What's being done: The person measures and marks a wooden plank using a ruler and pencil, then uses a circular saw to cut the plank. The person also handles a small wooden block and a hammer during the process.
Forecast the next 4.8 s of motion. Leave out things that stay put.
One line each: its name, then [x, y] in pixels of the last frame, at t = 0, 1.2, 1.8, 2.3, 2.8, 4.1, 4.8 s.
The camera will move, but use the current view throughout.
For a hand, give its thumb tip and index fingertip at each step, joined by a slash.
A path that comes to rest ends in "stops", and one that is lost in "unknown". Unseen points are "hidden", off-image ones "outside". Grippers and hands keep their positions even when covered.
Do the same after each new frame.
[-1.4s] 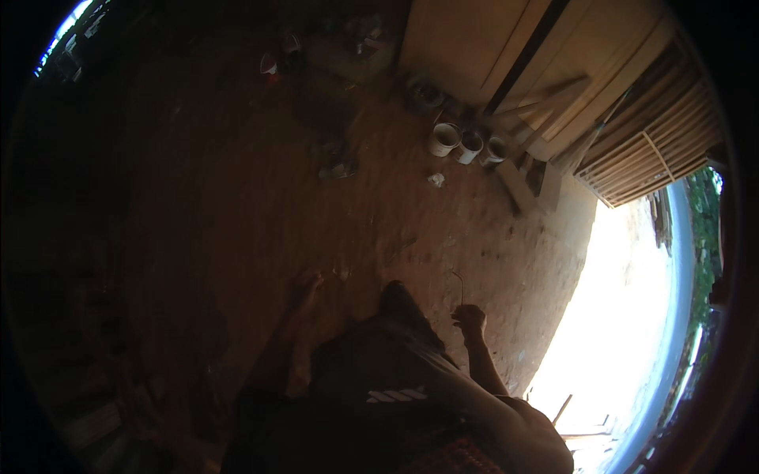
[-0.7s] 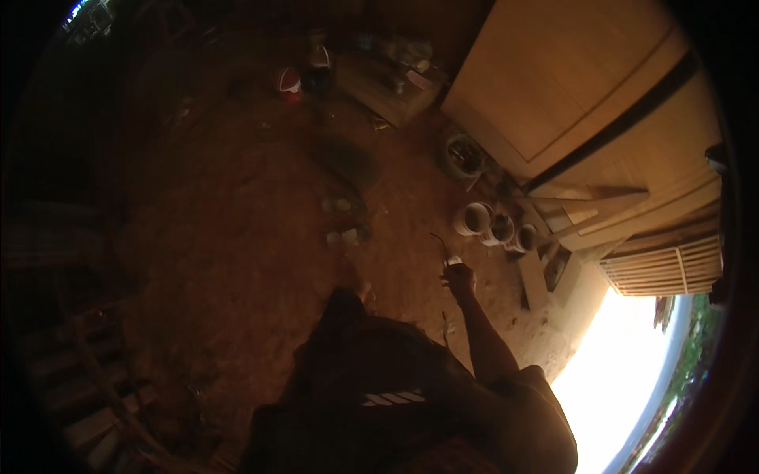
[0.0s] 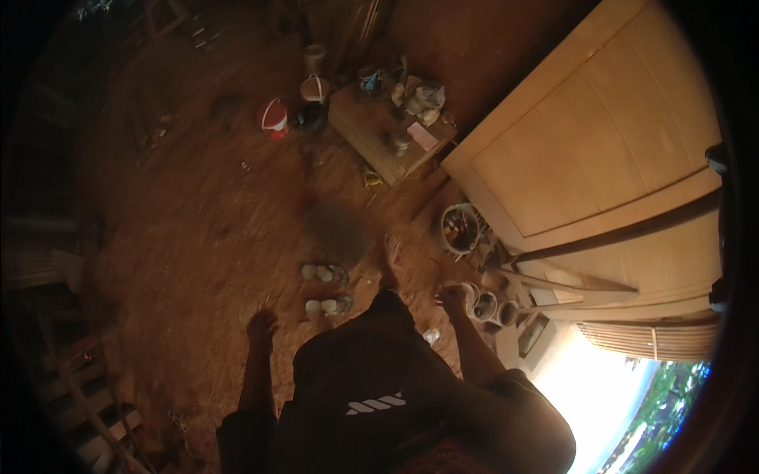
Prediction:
left hand: [265, 315]/[268, 310] [336, 304]/[333, 311] [299, 360]/[300, 355] [334, 419]/[335, 413] [295, 437]/[298, 429] outside outside
right hand: [440, 290]/[440, 288] [421, 167]/[424, 158] [347, 248]/[343, 243] [232, 287]/[236, 285] [186, 417]/[188, 414] outside outside

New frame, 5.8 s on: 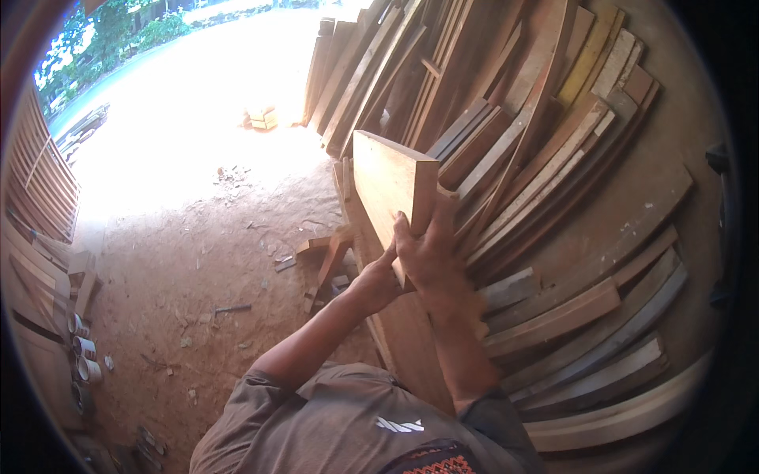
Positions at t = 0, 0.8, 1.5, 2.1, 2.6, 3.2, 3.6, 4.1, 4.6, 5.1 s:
wide light wooden plank: [393, 190] [391, 233] [383, 229] [381, 233] [384, 225] [378, 216] stops
red electric hand planer: [461, 457] [461, 457] [461, 457] [459, 442] [434, 314] [409, 248] [413, 261] [411, 251] [414, 265] [367, 129]
left hand: [397, 252]/[406, 245] [382, 319]/[366, 308] [402, 334]/[376, 298] [398, 327]/[373, 286] [397, 336]/[381, 298] [397, 339]/[384, 300] [388, 339]/[386, 305] [382, 328]/[380, 299] [374, 283]/[370, 251] [374, 291]/[376, 263]
right hand: [402, 218]/[425, 196] [409, 325]/[427, 310] [450, 397]/[471, 383] [490, 431]/[470, 443] [474, 298]/[464, 329] [444, 218]/[441, 256] [450, 237]/[444, 273] [444, 214]/[435, 250] [453, 247]/[445, 280] [378, 97]/[371, 116]

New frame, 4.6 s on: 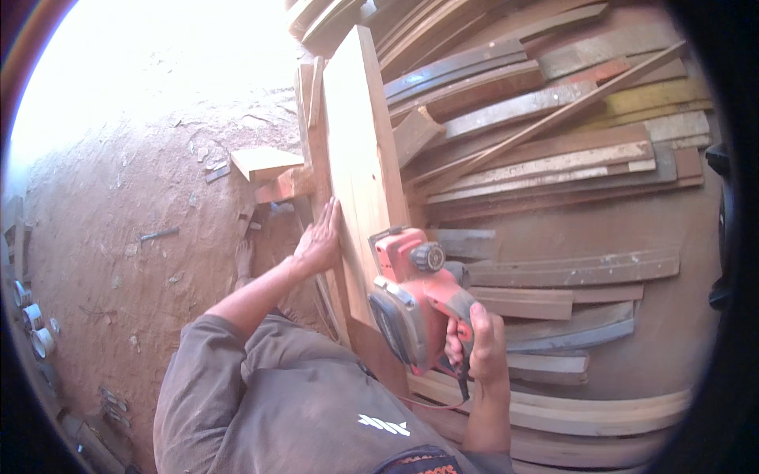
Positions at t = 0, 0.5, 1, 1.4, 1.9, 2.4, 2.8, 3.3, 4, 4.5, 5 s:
wide light wooden plank: [362, 172] [371, 191] [362, 169] [360, 166] [359, 201] [360, 178] [360, 161] [366, 194] [355, 172] [362, 190] [351, 162]
red electric hand planer: [417, 302] [375, 34] [418, 274] [422, 306] [399, 160] [425, 357] [404, 199] [372, 38] [424, 317] [383, 52] [412, 203]
left hand: [333, 243]/[333, 199] [333, 256]/[338, 217] [328, 243]/[332, 203] [329, 242]/[331, 201] [328, 243]/[330, 199] [330, 232]/[329, 185] [331, 238]/[329, 188] [327, 238]/[330, 190] [330, 237]/[325, 186] [333, 244]/[329, 195] [327, 230]/[327, 180]
right hand: [477, 300]/[451, 329] outside/[387, 16] [484, 280]/[457, 316] [479, 305]/[454, 336] [449, 109]/[421, 142] [472, 369]/[449, 389] [461, 182]/[439, 221] outside/[382, 14] [471, 334]/[448, 361] [417, 16]/[390, 36] [463, 171]/[436, 210]

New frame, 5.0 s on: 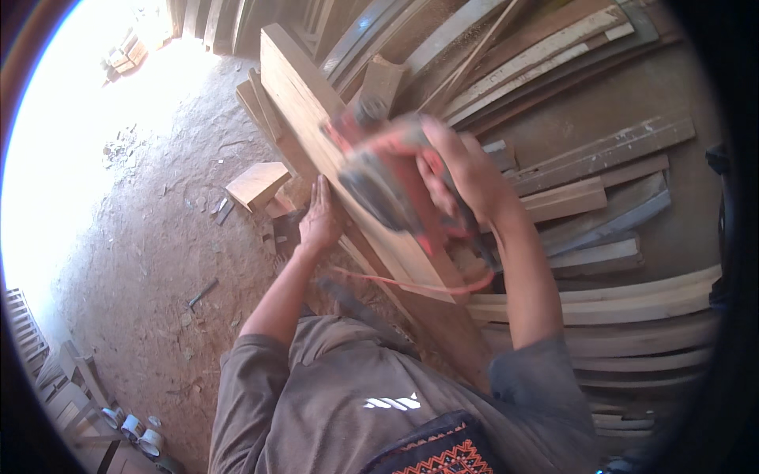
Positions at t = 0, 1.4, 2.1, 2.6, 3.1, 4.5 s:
wide light wooden plank: [332, 148] [344, 162] [329, 146] [354, 173] [337, 152] [384, 129]
red electric hand planer: [397, 184] [480, 309] [395, 180] [282, 27] [448, 258] [475, 321]
left hand: [342, 220]/[319, 176] [339, 220]/[314, 175] [335, 228]/[323, 188] [350, 234]/[329, 191] [344, 233]/[324, 190] [461, 172]/[360, 113]
right hand: [434, 127]/[426, 175] [521, 305]/[510, 331] [435, 137]/[425, 182] outside/[279, 4] [496, 237]/[482, 270] [494, 318]/[482, 322]

